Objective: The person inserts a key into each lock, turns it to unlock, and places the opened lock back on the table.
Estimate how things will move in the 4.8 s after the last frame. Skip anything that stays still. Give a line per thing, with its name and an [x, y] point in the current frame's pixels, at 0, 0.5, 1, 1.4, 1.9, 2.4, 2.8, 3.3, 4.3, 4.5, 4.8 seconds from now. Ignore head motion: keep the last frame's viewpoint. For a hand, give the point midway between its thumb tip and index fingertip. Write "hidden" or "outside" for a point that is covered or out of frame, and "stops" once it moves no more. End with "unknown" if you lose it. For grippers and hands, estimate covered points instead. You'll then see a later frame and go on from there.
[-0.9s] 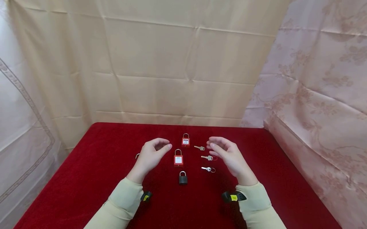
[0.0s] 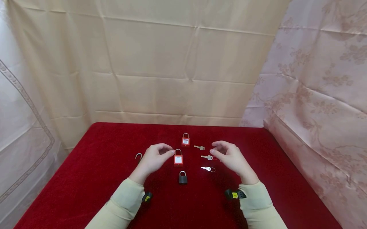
silver round-headed key on a ring: [208, 169] [208, 169] [208, 169] [208, 169] [207, 168] [207, 168] [207, 169] [206, 165] [205, 152] stops
left hand: [174, 151] [176, 157] [177, 164] [177, 166] [176, 167] [176, 167] [176, 167] [176, 165] [176, 159] stops
right hand: [212, 149] [211, 155] [210, 163] [209, 167] [209, 168] [209, 170] [209, 170] [208, 167] [206, 153] stops

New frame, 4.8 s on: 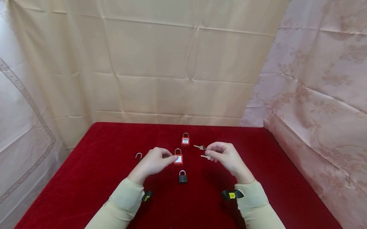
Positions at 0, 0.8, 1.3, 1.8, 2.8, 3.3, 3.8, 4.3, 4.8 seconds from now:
black padlock: [182, 178] [182, 178] [182, 178] [182, 178] [184, 179] [185, 179] [186, 178] [189, 167] [189, 153]
left hand: [176, 159] [180, 164] [181, 171] [183, 177] [185, 178] [186, 178] [187, 179] [191, 168] [189, 153]

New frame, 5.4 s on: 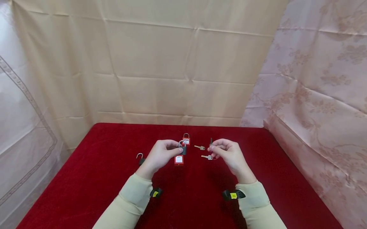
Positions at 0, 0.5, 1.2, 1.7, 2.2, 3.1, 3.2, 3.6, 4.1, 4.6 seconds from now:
silver round-headed key on a ring: [211, 144] [211, 145] [204, 147] [197, 151] [189, 159] [182, 167] [182, 167] [182, 165] [183, 164] [184, 163]
right hand: [211, 147] [211, 147] [205, 151] [198, 155] [190, 160] [183, 169] [183, 169] [183, 168] [184, 167] [185, 164]

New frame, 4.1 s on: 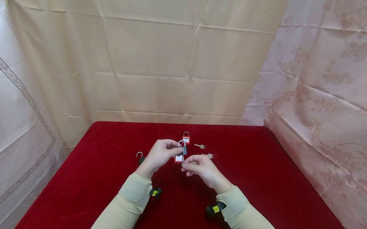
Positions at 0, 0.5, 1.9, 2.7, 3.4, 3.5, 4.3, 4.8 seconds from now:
silver round-headed key on a ring: [183, 163] [184, 162] [185, 161] [187, 158] [187, 155] stops
right hand: [184, 166] [185, 163] [185, 162] [187, 157] [190, 153] [191, 153] [188, 155] [189, 155]

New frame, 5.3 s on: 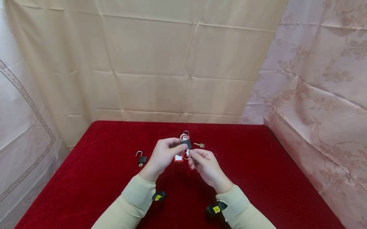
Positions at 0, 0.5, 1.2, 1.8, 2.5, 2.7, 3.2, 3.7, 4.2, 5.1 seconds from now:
black padlock: [186, 144] [187, 145] [187, 145] [186, 145] [186, 146] [186, 146] [185, 145] [187, 146] [190, 148] [194, 154]
silver round-headed key on a ring: [188, 152] [188, 153] [189, 154] [187, 154] [187, 154] [187, 154] [187, 154] [188, 155] [190, 157] [194, 163]
left hand: [187, 144] [188, 145] [188, 146] [187, 146] [187, 146] [187, 146] [186, 145] [187, 147] [189, 149] [194, 155]
right hand: [190, 154] [190, 155] [190, 157] [188, 157] [188, 157] [188, 157] [196, 150] [209, 139] [210, 137] [200, 142]

